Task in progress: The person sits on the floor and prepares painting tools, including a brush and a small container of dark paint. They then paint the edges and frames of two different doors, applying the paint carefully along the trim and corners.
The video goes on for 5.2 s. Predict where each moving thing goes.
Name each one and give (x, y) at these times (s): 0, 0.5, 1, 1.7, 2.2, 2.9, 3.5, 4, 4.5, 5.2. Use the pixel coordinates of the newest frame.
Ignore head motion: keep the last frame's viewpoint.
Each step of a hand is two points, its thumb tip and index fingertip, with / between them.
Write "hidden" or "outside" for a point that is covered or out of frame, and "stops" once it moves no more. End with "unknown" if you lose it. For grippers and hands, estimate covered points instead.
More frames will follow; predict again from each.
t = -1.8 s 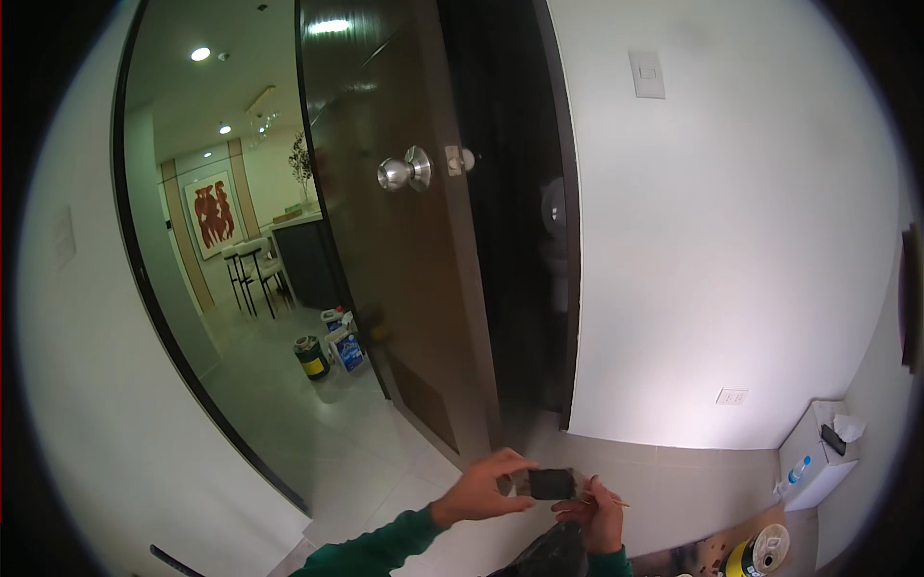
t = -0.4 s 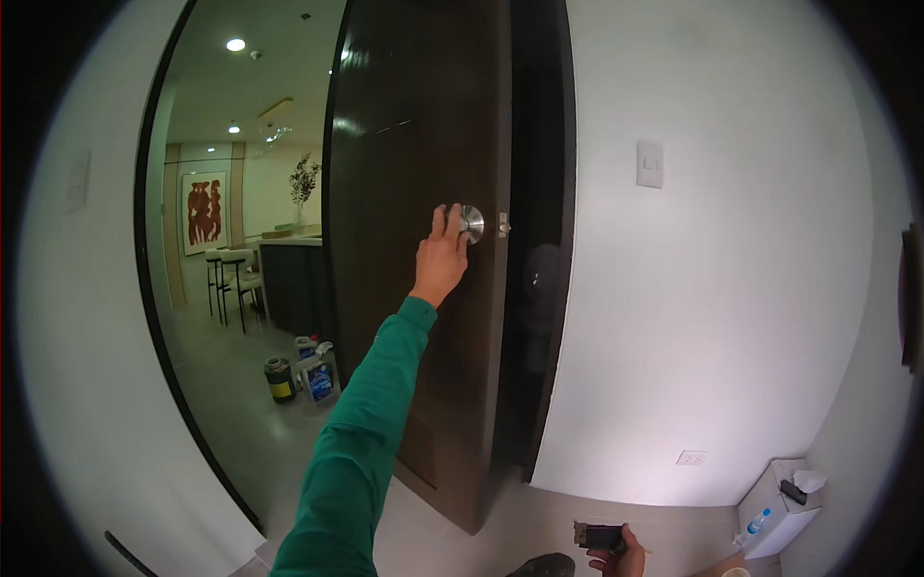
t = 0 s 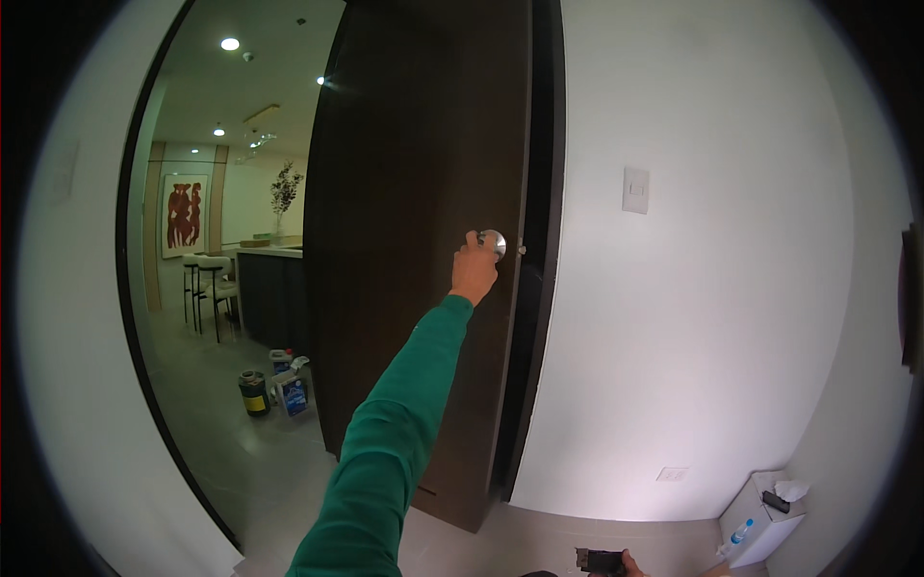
dark brown wooden door: (419, 260) (427, 259) (428, 264) (447, 203) (447, 143) (442, 147) (437, 142) (427, 135) (426, 135) (422, 120)
small container of dark paint: (601, 560) (606, 557) (611, 563) (690, 428) (709, 282) (537, 244) (505, 219) (529, 249) (508, 246) (454, 221)
thin wooden paintbrush: hidden hidden hidden hidden hidden (535, 242) (507, 219) (533, 245) (511, 243) (459, 220)
left hand: (493, 257)/(490, 237) (506, 260)/(503, 242) (512, 256)/(503, 243) (521, 256)/(505, 244) (520, 270)/(509, 273) (520, 280)/(505, 301) (514, 275)/(497, 296) (494, 288)/(468, 309) (495, 296)/(471, 316) (426, 318)/(402, 333)
right hand: (630, 549)/(611, 557) (633, 546)/(614, 555) (638, 552)/(617, 559) (716, 406)/(694, 424) (732, 253)/(714, 289) (574, 216)/(557, 246) (528, 185)/(532, 227) (559, 215)/(555, 252) (543, 210)/(532, 244) (486, 195)/(469, 222)

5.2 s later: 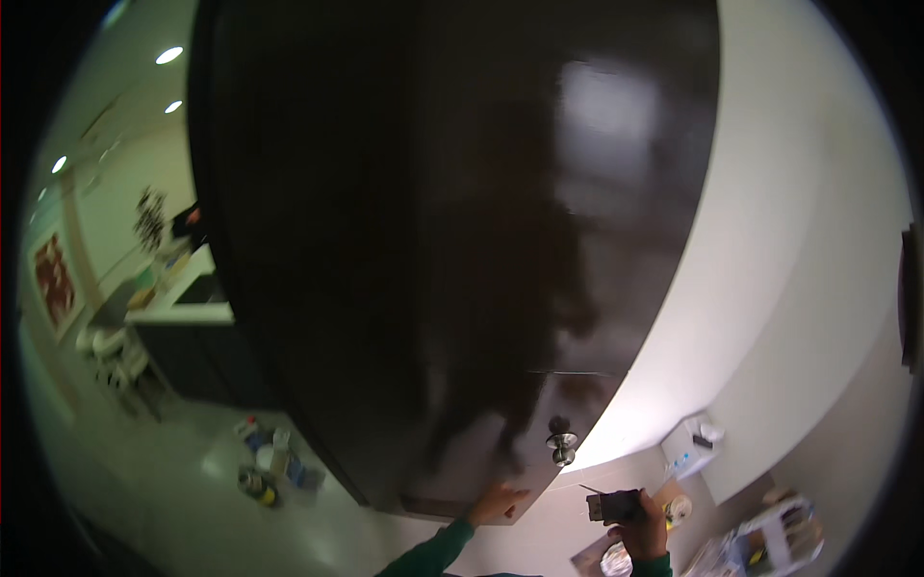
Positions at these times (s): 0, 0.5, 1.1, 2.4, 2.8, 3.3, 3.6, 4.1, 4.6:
dark brown wooden door: (455, 267) (455, 267) (455, 267) (435, 228) (436, 230) (452, 251) (468, 258) (470, 276) (473, 271)
small container of dark paint: (615, 506) (528, 503) (555, 508) (633, 502) (647, 503) (658, 502) (663, 503) (650, 565) outside
thin wooden paintbrush: (611, 495) (530, 492) (554, 497) (632, 494) (647, 493) (666, 499) (672, 503) hidden hidden
left hand: (527, 495)/(508, 508) (406, 532)/(399, 530) (442, 498)/(441, 491) (565, 472)/(567, 448) (563, 479)/(565, 455) (563, 495)/(564, 472) (557, 511)/(562, 487) (537, 548)/(559, 527) (523, 565)/(553, 549)
right hand: (645, 491)/(620, 495) (562, 497)/(536, 496) (590, 501)/(562, 502) (662, 495)/(638, 498) (675, 493)/(654, 494) (685, 492)/(666, 495) (693, 494)/(672, 493) (671, 576)/(658, 567) outside

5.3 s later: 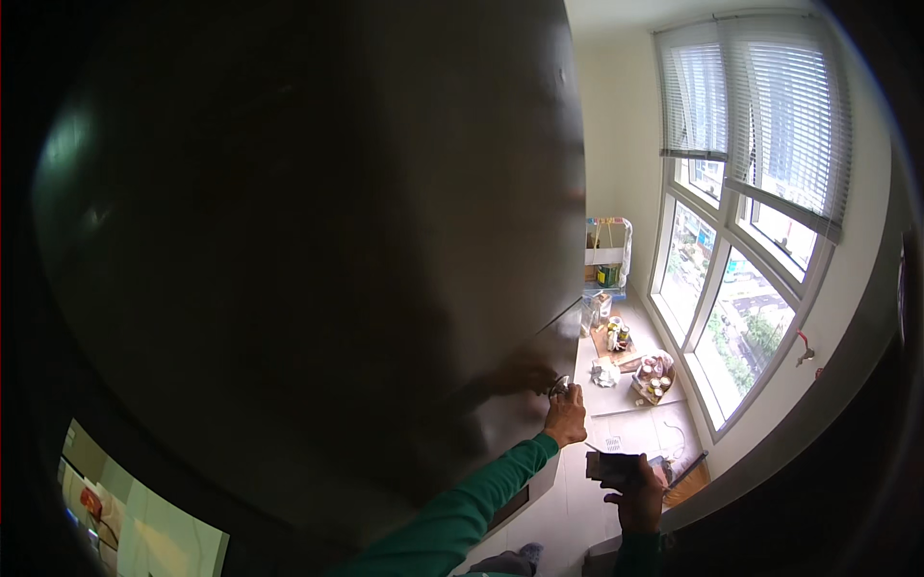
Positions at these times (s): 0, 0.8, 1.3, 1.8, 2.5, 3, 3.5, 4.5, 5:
dark brown wooden door: (346, 288) (359, 303) (362, 306) (371, 316) (391, 339) (402, 347) (425, 349) (434, 361) (388, 379)
small container of dark paint: (614, 467) (607, 576) outside outside outside outside outside outside outside
thin wooden paintbrush: (622, 463) (630, 566) outside outside outside outside outside outside outside
left hand: (575, 424)/(572, 393) (600, 463)/(609, 424) (603, 483)/(617, 441) (604, 499)/(624, 456) (607, 523)/(629, 477) (608, 534)/(632, 489) (608, 543)/(634, 499) (612, 547)/(635, 507) outside/(511, 573)
right hand: (645, 455)/(620, 459) (652, 562)/(623, 558) outside outside outside outside outside outside outside

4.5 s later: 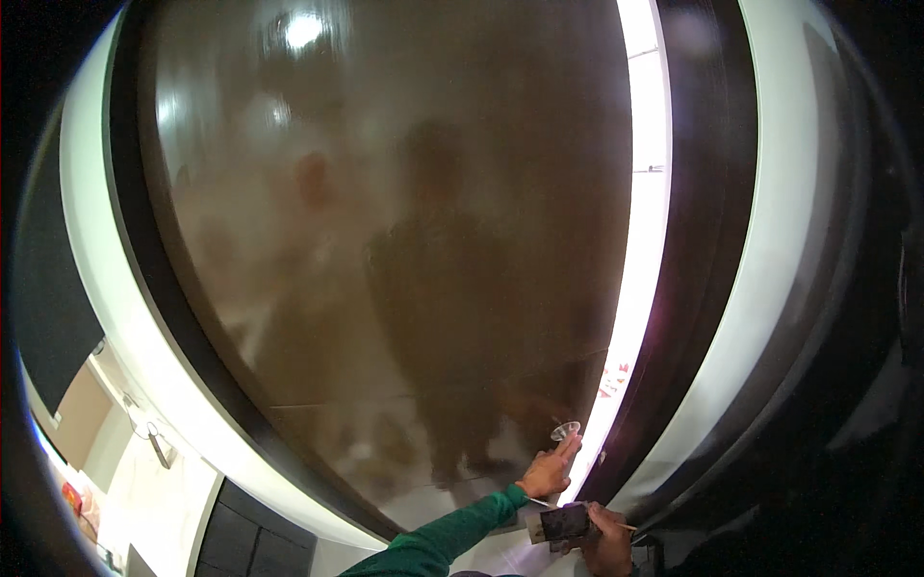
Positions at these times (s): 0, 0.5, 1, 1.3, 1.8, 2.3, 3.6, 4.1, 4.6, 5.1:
dark brown wooden door: (404, 267) (373, 285) stops
small container of dark paint: (560, 522) (531, 547) (462, 576) outside outside outside outside outside outside outside
thin wooden paintbrush: (583, 515) (551, 542) (484, 574) (464, 576) outside outside outside outside outside outside
left hand: (562, 479)/(576, 437) (480, 552)/(479, 534) outside outside unknown
right hand: (594, 506)/(571, 507) (562, 533)/(535, 533) (502, 570)/(476, 568) (476, 573)/(456, 568) outside outside outside (527, 575)/(504, 576) (513, 571)/(492, 570) outside/(483, 575)

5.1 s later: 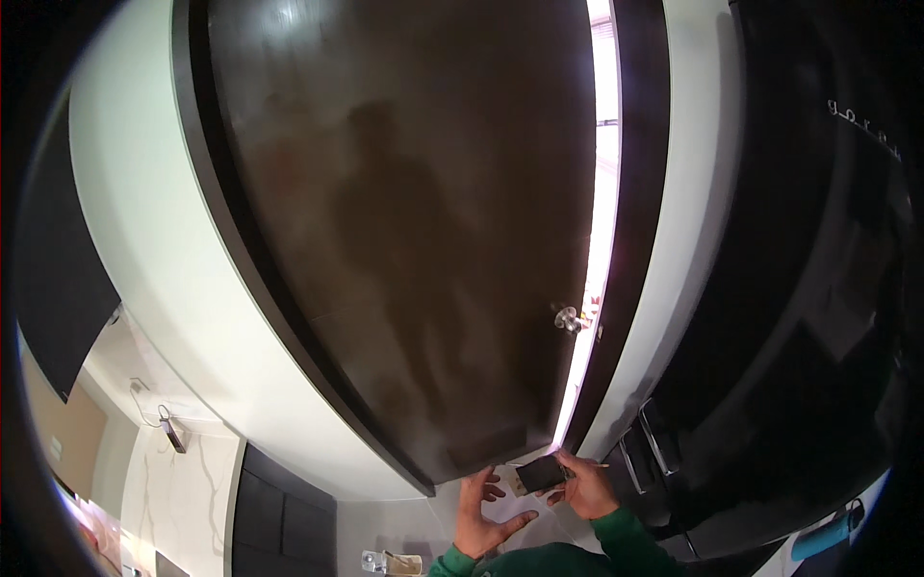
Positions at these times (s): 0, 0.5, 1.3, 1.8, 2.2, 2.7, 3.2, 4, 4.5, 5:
small container of dark paint: (539, 475) (538, 476) (551, 477) (553, 461) (531, 440) (522, 431) (502, 424) (445, 387) (412, 377) (403, 386)
thin wooden paintbrush: (557, 466) (566, 468) (584, 468) (604, 459) (645, 424) (605, 429) (572, 424) (518, 405) (593, 267) (591, 194)
left hand: (534, 516)/(492, 466) (534, 508)/(508, 470) (540, 502)/(526, 467) (546, 490)/(530, 455) (528, 473)/(505, 433) (517, 462)/(496, 422) (500, 453)/(477, 416) (442, 411)/(423, 381) (417, 396)/(389, 379) (406, 406)/(380, 389)
right hand: (564, 453)/(545, 458) (567, 455)/(546, 461) (582, 452)/(560, 462) (604, 440)/(574, 450) (659, 421)/(637, 414) (597, 430)/(584, 424) (562, 426)/(552, 421) (512, 402)/(502, 396) (596, 267)/(577, 261) (588, 190)/(576, 177)

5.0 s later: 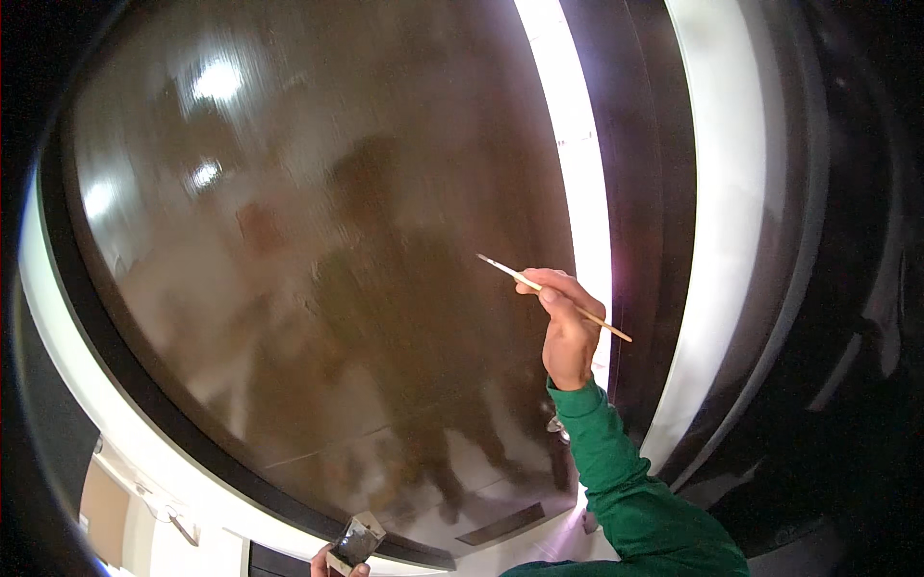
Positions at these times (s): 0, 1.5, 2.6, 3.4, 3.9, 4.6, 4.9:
small container of dark paint: (357, 542) (366, 547) outside outside outside outside outside
thin wooden paintbrush: (554, 297) (553, 292) outside outside outside outside outside
left hand: (360, 565)/(333, 545) (372, 569)/(345, 549) outside outside outside outside outside
right hand: (549, 292)/(530, 272) (544, 279)/(531, 261) outside outside outside outside outside

